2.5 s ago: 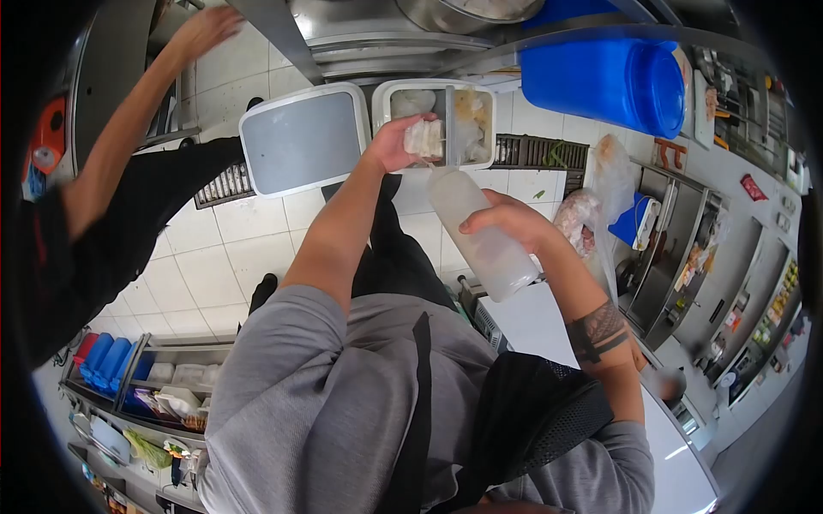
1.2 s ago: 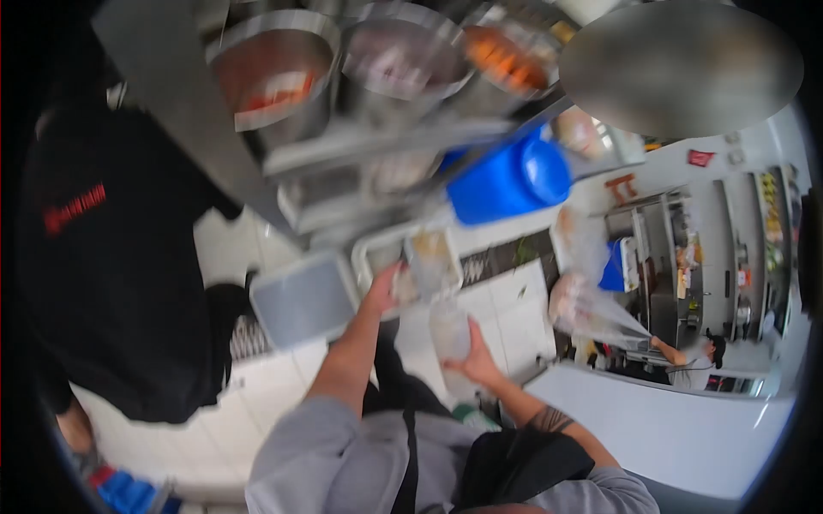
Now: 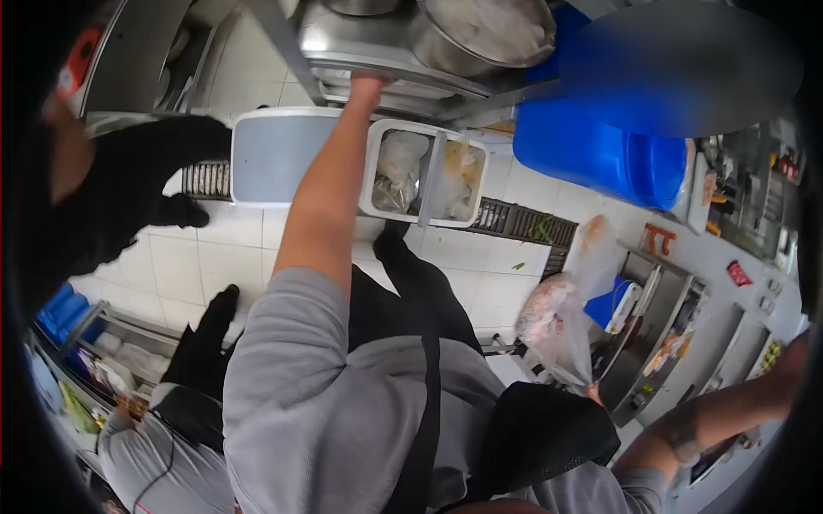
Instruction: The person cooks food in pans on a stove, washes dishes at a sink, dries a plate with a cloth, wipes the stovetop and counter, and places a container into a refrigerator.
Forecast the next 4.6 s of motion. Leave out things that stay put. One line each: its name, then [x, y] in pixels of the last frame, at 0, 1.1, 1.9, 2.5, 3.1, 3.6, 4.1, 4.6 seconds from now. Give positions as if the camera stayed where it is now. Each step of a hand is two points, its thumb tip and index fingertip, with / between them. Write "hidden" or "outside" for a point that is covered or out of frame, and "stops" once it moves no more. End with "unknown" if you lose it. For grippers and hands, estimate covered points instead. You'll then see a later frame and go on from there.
left hand: [385, 64]/[380, 54] [425, 70]/[426, 67] [435, 91]/[443, 75] [415, 61]/[409, 54] [432, 95]/[446, 79] [415, 80]/[417, 59] [410, 75]/[409, 62] [400, 76]/[395, 61]

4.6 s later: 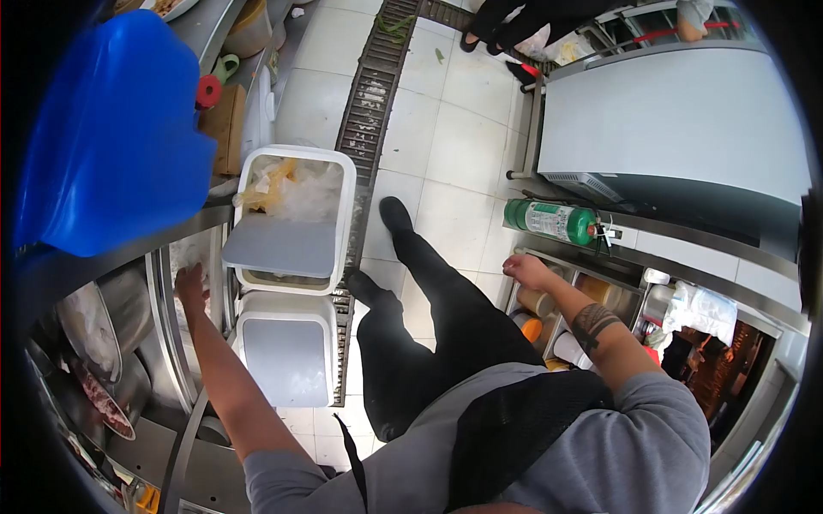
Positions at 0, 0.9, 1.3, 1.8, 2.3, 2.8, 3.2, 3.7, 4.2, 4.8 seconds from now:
handful of flour-coated food pieces: hidden [203, 320] [263, 324] outside outside hidden hidden hidden hidden hidden
left hand: [198, 263]/[188, 264] [191, 328]/[189, 313] [233, 320]/[240, 295] outside unknown
right hand: [506, 271]/[506, 268] [528, 278]/[527, 274] [556, 253]/[553, 253] [585, 124]/[582, 129] [595, 72]/[592, 74] outside unknown

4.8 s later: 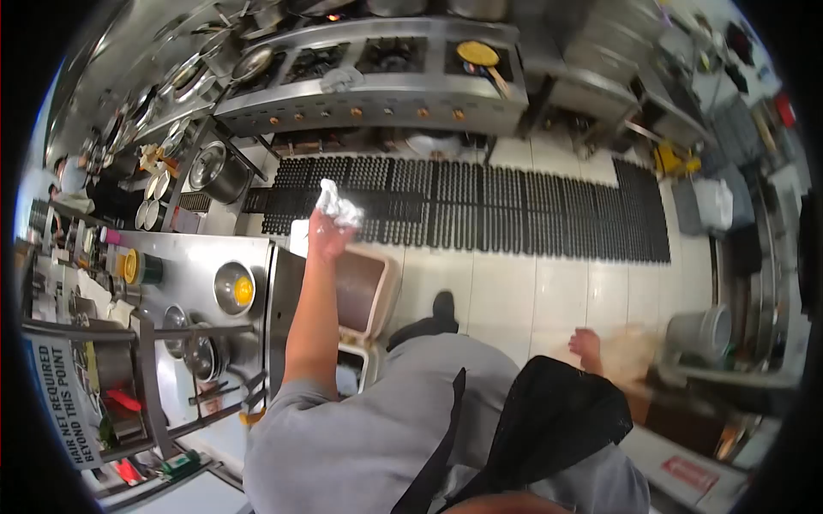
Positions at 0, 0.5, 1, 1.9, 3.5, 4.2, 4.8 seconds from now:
handful of flour-coated food pieces: [338, 206] [302, 83] [274, 4] [324, 14] [334, 3] stops
left hand: [323, 196]/[332, 204] [285, 78]/[302, 70] outside [327, 7]/[326, 5] outside outside [506, 47]/[508, 48]
right hand: [575, 334]/[571, 331] [544, 245]/[542, 246] [493, 96]/[493, 99] [401, 140]/[406, 144] [395, 144]/[397, 149] [430, 171]/[428, 176] [530, 208]/[527, 211]

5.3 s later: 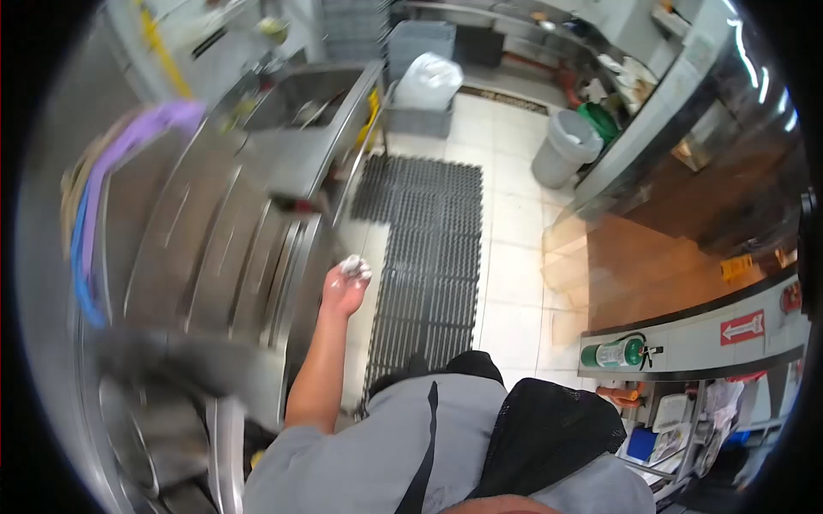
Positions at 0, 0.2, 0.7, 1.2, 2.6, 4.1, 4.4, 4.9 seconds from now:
left hand: [353, 260]/[352, 263] [363, 171]/[362, 170] [314, 110]/[314, 111] [302, 105]/[303, 104] [253, 97]/[252, 97] [262, 101]/[262, 102] [267, 95]/[264, 96] [320, 118]/[317, 121]
right hand: [556, 402]/[557, 399] [551, 357]/[552, 355] [442, 74]/[443, 75] [306, 71]/[301, 71] [261, 96]/[260, 102] [260, 95]/[260, 98] [267, 93]/[267, 94] [315, 88]/[313, 89]

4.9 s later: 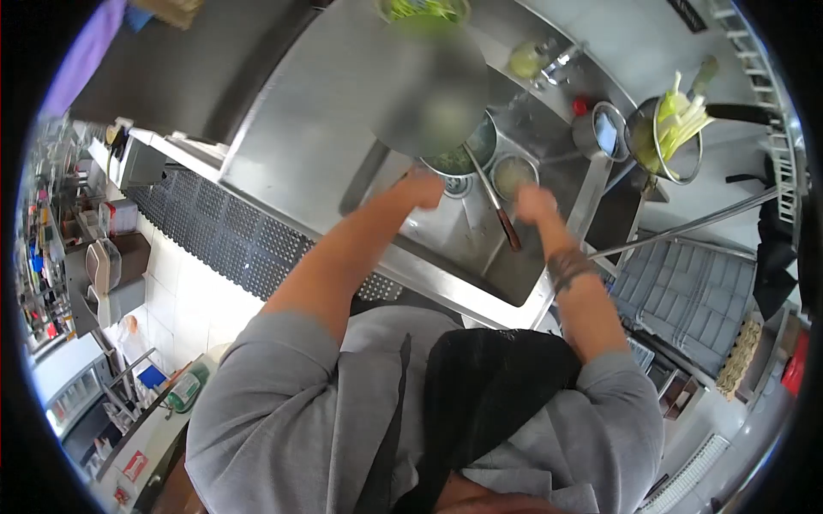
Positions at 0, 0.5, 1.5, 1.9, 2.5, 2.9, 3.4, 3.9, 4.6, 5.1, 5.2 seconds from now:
frying pan with omelette: hidden [65, 216] [79, 159] [72, 174] [77, 253] hidden [48, 258] [93, 154] [107, 132] hidden hidden
left hand: [429, 198]/[433, 192] [205, 281]/[208, 275] [161, 364]/[165, 362] [147, 339]/[150, 338] [169, 358]/[172, 357] [202, 378]/[206, 378] [182, 369]/[186, 367] [150, 348]/[151, 344] [165, 347]/[169, 347] [314, 403]/[321, 398] [358, 400]/[363, 396]
right hand: [524, 200]/[526, 196] [423, 246]/[421, 238] [108, 172]/[109, 173] [104, 168]/[108, 174] [108, 240]/[113, 244] unknown

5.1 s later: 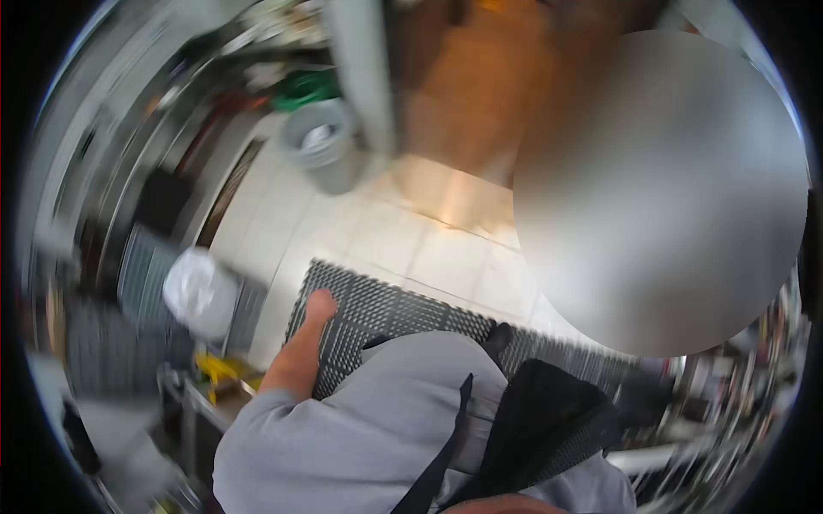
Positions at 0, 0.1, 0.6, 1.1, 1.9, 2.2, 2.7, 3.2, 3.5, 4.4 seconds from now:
round white plate: hidden hidden hidden hidden [186, 98] [186, 98] [196, 106] [201, 114] [193, 105] [208, 109]
left hand: [332, 303]/[329, 305] [286, 318]/[285, 319] [271, 362]/[273, 367] [228, 304]/[229, 305] [163, 132]/[164, 135] [163, 99]/[163, 105] [185, 108]/[184, 111] [189, 113]/[190, 119] [185, 103]/[185, 111] [180, 97]/[179, 99]
right hand: [545, 387]/[551, 385] [525, 355]/[530, 352] [365, 213]/[371, 218] [251, 141]/[256, 143] [263, 104]/[264, 105] [220, 66]/[221, 67] [184, 65]/[184, 65] [183, 84]/[183, 83] [195, 92]/[197, 93] [208, 97]/[211, 100]

